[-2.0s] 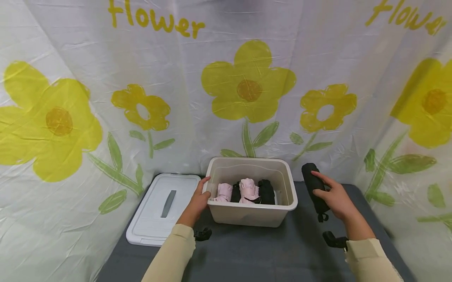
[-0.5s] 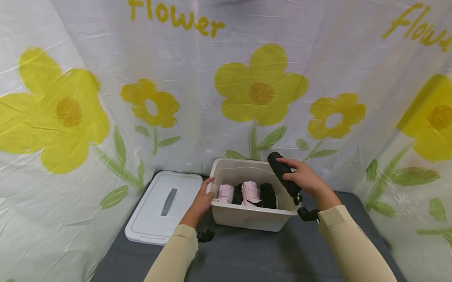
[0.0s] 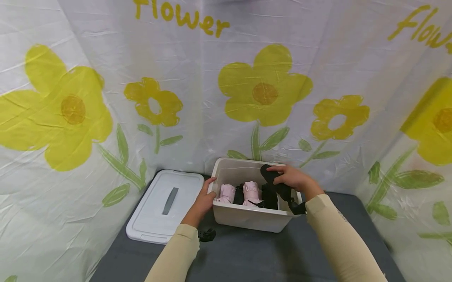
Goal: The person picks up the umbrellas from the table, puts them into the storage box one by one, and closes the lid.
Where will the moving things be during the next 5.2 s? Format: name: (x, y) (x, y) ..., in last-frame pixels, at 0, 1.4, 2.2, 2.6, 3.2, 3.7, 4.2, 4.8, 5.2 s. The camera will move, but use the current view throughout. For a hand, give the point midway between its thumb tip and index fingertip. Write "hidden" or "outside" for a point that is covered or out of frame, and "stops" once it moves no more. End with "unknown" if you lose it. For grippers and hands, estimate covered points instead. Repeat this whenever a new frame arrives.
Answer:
black folded umbrella: (278, 184) (271, 195) stops
left hand: (212, 185) (212, 184) (189, 181) (179, 189) (170, 198) (167, 201) (167, 201) (163, 202) (160, 200)
right hand: (266, 175) (267, 187) (279, 206) (282, 213) (280, 214) (281, 215) stops

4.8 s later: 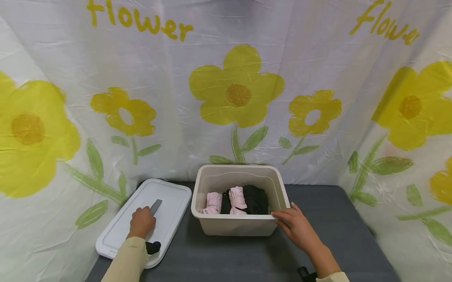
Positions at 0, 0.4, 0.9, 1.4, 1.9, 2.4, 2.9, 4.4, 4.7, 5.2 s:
white box lid with gray handle: (148, 219) (145, 217) (145, 213) (141, 211) (139, 207) (141, 204) (145, 200) (167, 190) (172, 189) (180, 189)
left hand: (147, 215) (143, 214) (143, 209) (138, 206) (135, 202) (136, 198) (140, 197) (164, 187) (168, 186) (177, 185)

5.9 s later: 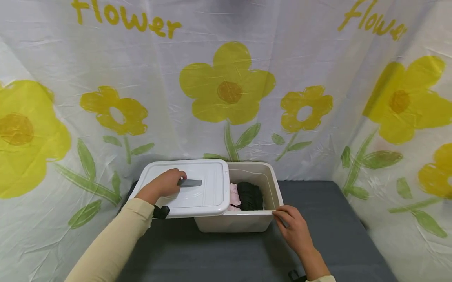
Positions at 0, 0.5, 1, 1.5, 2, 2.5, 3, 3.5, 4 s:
white box lid with gray handle: (182, 186) (191, 186) (199, 186) (208, 185) (217, 184) (225, 184) (232, 184) stops
left hand: (179, 183) (187, 183) (195, 182) (203, 182) (212, 181) (220, 181) (226, 181) stops
right hand: (270, 215) (268, 214) (270, 215) (272, 214) (272, 214) (274, 212) (275, 201) stops

